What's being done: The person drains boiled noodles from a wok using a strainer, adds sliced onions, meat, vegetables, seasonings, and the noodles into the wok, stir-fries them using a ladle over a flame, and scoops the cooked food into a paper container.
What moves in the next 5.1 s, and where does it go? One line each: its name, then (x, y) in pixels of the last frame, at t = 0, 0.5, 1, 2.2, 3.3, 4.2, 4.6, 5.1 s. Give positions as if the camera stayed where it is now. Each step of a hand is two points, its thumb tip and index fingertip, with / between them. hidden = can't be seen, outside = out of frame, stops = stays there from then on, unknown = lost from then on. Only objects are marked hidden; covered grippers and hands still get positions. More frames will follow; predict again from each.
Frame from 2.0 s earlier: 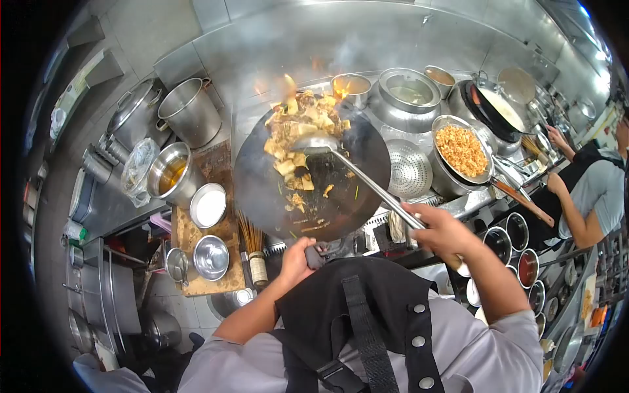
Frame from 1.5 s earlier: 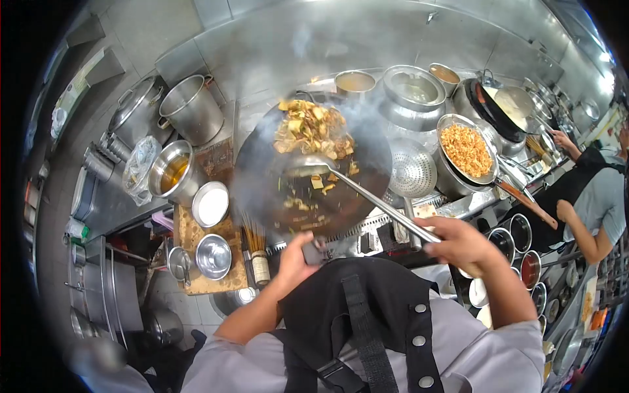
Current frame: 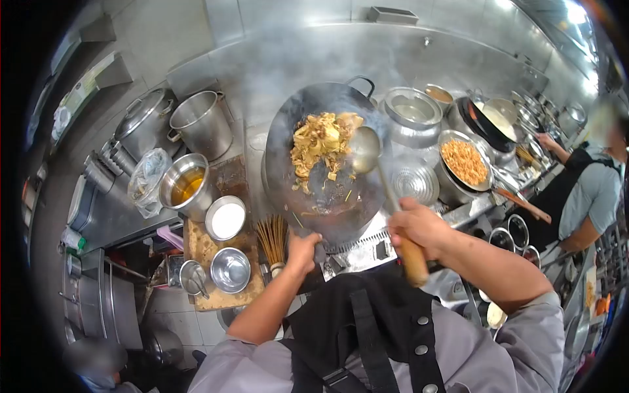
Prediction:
large black wok: (327, 162) (336, 177) (351, 171) (475, 381) outside outside outside outside
steel ladle with wooden handle: (386, 192) (382, 225) (382, 225) outside hidden hidden outside outside
dark grey cloth: (318, 253) (334, 253) (343, 252) (393, 380) outside outside outside outside
stir-fried noodles with meat and vegetables: (322, 144) (329, 182) (329, 182) (476, 371) outside outside outside outside
left hand: (318, 231)/(307, 217) (330, 232)/(331, 233) (341, 232)/(340, 236) (411, 375)/(407, 382) outside outside outside outside
right hand: (392, 218)/(393, 211) (404, 264)/(403, 258) (405, 270)/(403, 265) outside unknown

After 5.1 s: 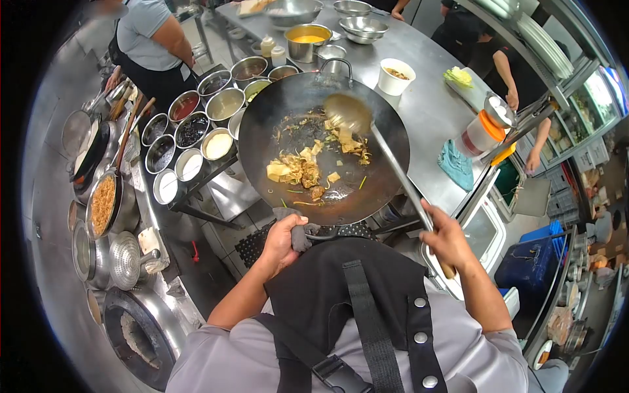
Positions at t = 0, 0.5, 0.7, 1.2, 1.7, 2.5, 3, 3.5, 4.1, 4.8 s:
large black wok: (323, 148) (321, 145) (320, 145) (315, 145) (291, 122) (332, 126) (346, 126) (332, 128) (324, 133) (326, 134)
steel ladle with wooden handle: (393, 167) (404, 161) (369, 184) (394, 164) (340, 191) (447, 116) (440, 97) (413, 138) (392, 133) (388, 150)
dark grey cloth: (298, 232) (299, 229) (300, 228) (297, 230) (282, 207) (303, 207) (328, 208) (318, 210) (308, 218) (308, 218)
stir-fried noodles with meat and vegetables: (311, 164) (308, 163) (306, 165) (302, 165) (258, 129) (376, 67) (398, 72) stops
left hand: (304, 216)/(306, 215) (305, 212)/(307, 210) (305, 211)/(307, 210) (300, 213)/(305, 211) (285, 194)/(275, 186) (304, 188)/(308, 189) (325, 187)/(330, 189) (319, 192)/(321, 194) (308, 201)/(311, 201) (311, 201)/(311, 200)
right hand: (422, 234)/(420, 200) (426, 227)/(426, 195) (418, 243)/(410, 209) (434, 229)/(427, 196) (406, 236)/(381, 211) (483, 152)/(473, 136) (445, 135)/(447, 119) (449, 190)/(442, 165) (427, 190)/(420, 161) (429, 204)/(419, 176)

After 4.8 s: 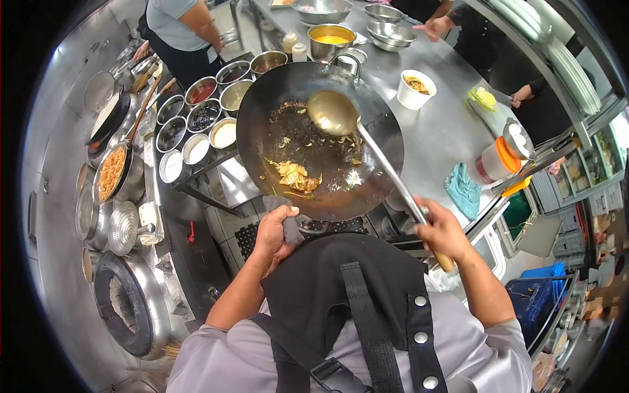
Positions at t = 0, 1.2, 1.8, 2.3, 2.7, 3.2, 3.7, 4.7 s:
large black wok: (320, 141) (293, 130) (285, 125) (282, 136) (288, 136) (286, 141) (301, 124) (356, 68)
steel ladle with wooden handle: (383, 167) (345, 185) (348, 212) (366, 173) (332, 190) (380, 173) (355, 204) (474, 109)
dark grey cloth: (289, 223) (265, 213) (263, 205) (257, 217) (265, 215) (253, 219) (275, 207) (344, 130)
left hand: (294, 207)/(295, 206) (269, 197)/(264, 193) (266, 188)/(259, 180) (260, 201)/(255, 196) (266, 198)/(258, 188) (256, 201)/(255, 198) (279, 189)/(270, 179) (348, 106)/(340, 104)
right hand: (416, 231)/(413, 199) (411, 240)/(385, 219) (406, 272)/(388, 242) (418, 224)/(394, 203) (375, 245)/(358, 218) (433, 234)/(402, 208) (408, 256)/(383, 230) (483, 159)/(485, 136)

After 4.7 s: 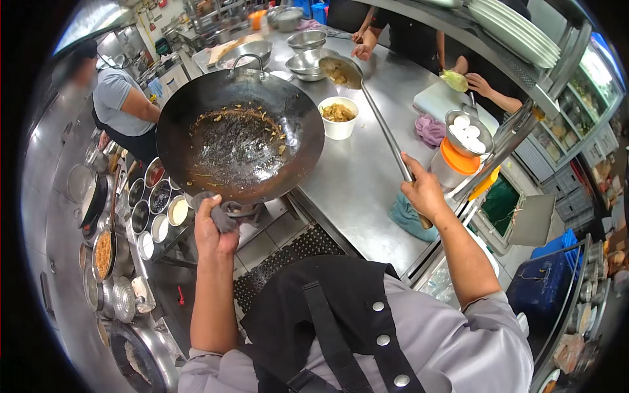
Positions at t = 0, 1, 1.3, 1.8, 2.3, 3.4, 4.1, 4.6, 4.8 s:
large black wok: (240, 137) (244, 127) (234, 145) (138, 237) (131, 354) (131, 364) stops
steel ladle with wooden handle: (381, 128) (379, 136) (375, 133) (183, 239) (128, 294) (94, 322) (81, 285) (79, 289) (81, 303)
dark grey cloth: (223, 214) (232, 194) (213, 226) (140, 333) (146, 378) (184, 380) outside outside outside
left hand: (217, 193)/(216, 189) (228, 176)/(227, 171) (207, 207)/(207, 200) (130, 313)/(135, 306) (140, 372)/(142, 371) (174, 383)/(176, 380) outside outside (131, 373)/(128, 374)
right hand: (407, 184)/(405, 154) (413, 190)/(408, 162) (397, 197)/(397, 166) (249, 294)/(236, 268) (185, 322)/(172, 306) (91, 320)/(91, 318) (86, 288)/(84, 284) (70, 279)/(71, 280) (70, 288)/(72, 290)

